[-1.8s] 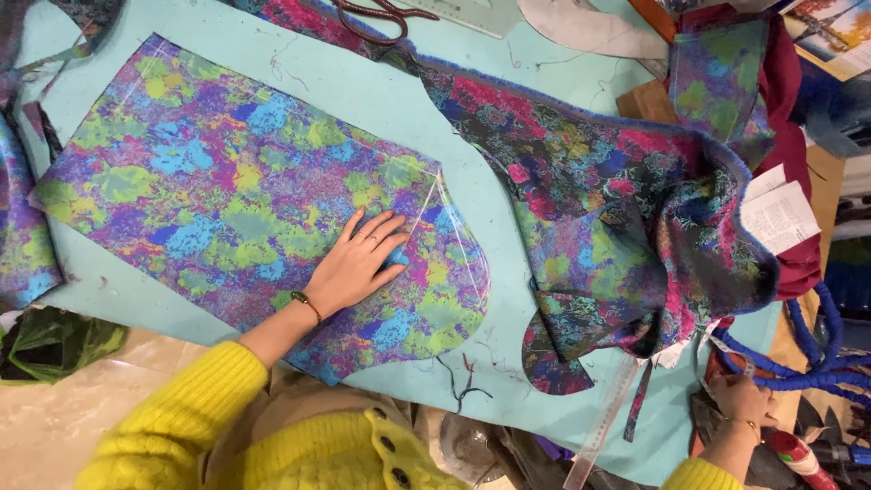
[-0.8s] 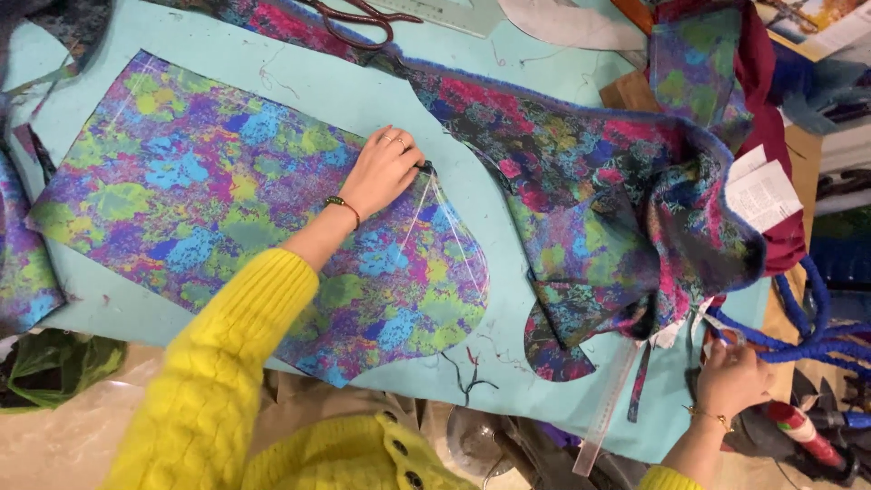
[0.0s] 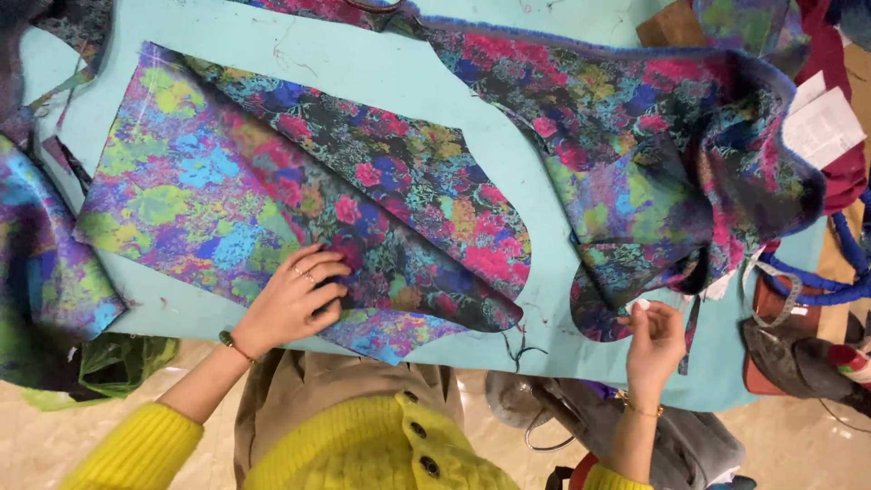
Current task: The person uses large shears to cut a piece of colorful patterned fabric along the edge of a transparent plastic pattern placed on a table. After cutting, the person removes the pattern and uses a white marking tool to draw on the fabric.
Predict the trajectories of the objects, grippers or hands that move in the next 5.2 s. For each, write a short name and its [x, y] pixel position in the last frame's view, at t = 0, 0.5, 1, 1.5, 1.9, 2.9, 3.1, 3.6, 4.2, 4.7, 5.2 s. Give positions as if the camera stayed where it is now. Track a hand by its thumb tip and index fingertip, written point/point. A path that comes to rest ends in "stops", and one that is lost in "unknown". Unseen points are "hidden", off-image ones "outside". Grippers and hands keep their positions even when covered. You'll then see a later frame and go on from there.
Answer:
colorful patterned fabric sleeve piece: [299, 211] [302, 210] [297, 211] [301, 206] [305, 204] [305, 204] [309, 202] [297, 223] [302, 218] [317, 208] [326, 211]
white tailor's chalk: [640, 305] [612, 331] [603, 327] [567, 236] [462, 181] [510, 236] [528, 248] hidden hidden [563, 308] [557, 316]
left hand: [342, 295]/[342, 293] [326, 317]/[328, 311] [325, 297]/[328, 289] [443, 150]/[443, 126] [439, 202]/[444, 177] [448, 169]/[452, 145] [447, 164]/[446, 135] [404, 236]/[417, 226] [403, 230]/[417, 228] [458, 195]/[463, 163] [456, 206]/[440, 167]
right hand: [638, 306]/[644, 308] [614, 330]/[617, 331] [607, 327]/[609, 328] [563, 234]/[564, 234] [466, 184]/[465, 183] [503, 240]/[505, 235] [520, 251]/[519, 243] [440, 224]/[435, 221] [456, 233]/[455, 230] [563, 313]/[559, 306] [558, 318]/[553, 312]

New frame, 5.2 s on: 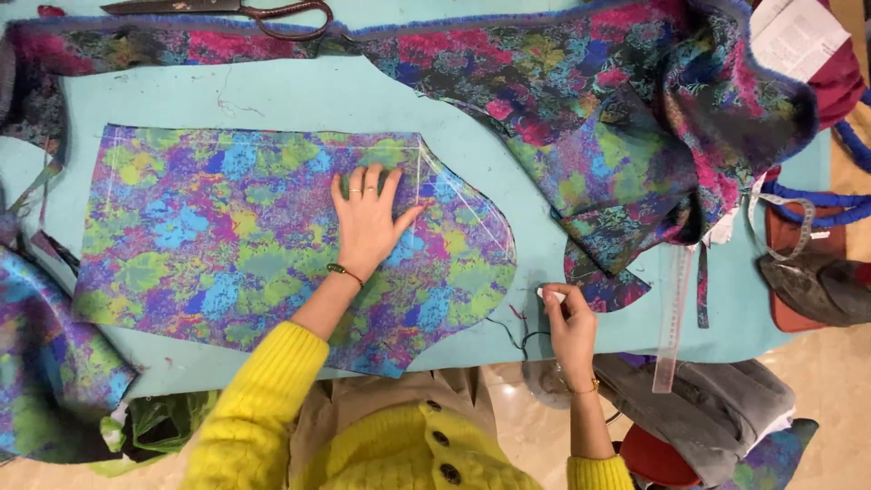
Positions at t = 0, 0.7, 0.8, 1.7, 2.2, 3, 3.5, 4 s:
white tailor's chalk: [550, 294] [551, 296] [550, 295] [551, 292] [522, 290] [511, 296] [500, 298] [531, 266]
left hand: [422, 208]/[398, 173] [420, 204]/[400, 170] [421, 203]/[400, 170] [494, 276]/[495, 262] [499, 270]/[501, 257] [495, 275]/[505, 266] [503, 280]/[514, 266] [503, 281]/[505, 271]
right hand: [551, 296]/[545, 291] [552, 294]/[546, 290] [552, 294]/[545, 291] [552, 289]/[545, 285] [520, 288]/[520, 270] [510, 292]/[515, 270] [493, 299]/[506, 273] [526, 265]/[525, 265]

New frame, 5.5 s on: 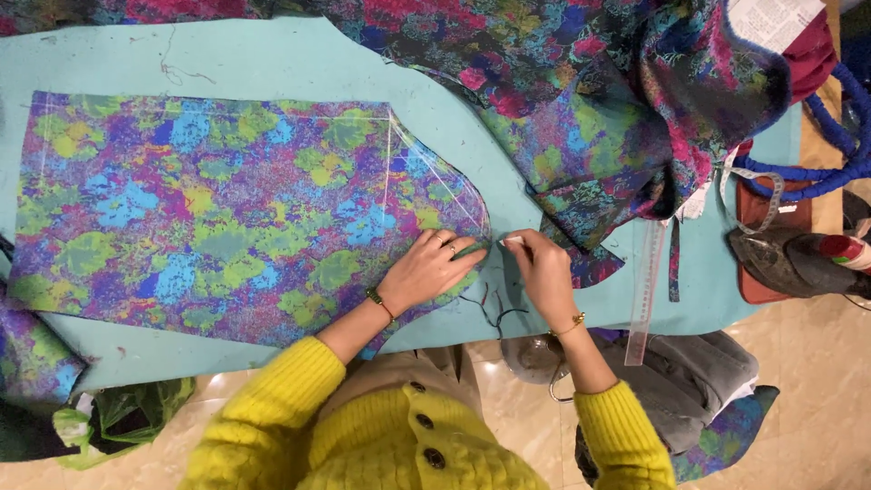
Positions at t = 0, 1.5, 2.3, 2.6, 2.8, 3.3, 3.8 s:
colorful patterned fabric sleeve piece: [256, 220] [248, 232] [256, 230] [218, 233] [250, 234] [265, 232] outside
left hand: [471, 262]/[478, 254] [237, 139]/[233, 84] [100, 117]/[87, 125] [81, 231]/[86, 235] [133, 294]/[127, 270] [143, 206]/[132, 186] outside
right hand: [509, 242]/[507, 243] [771, 204]/[775, 206] [433, 168]/[452, 166] [458, 213]/[459, 209] [443, 257]/[432, 232] [394, 214]/[403, 202] outside

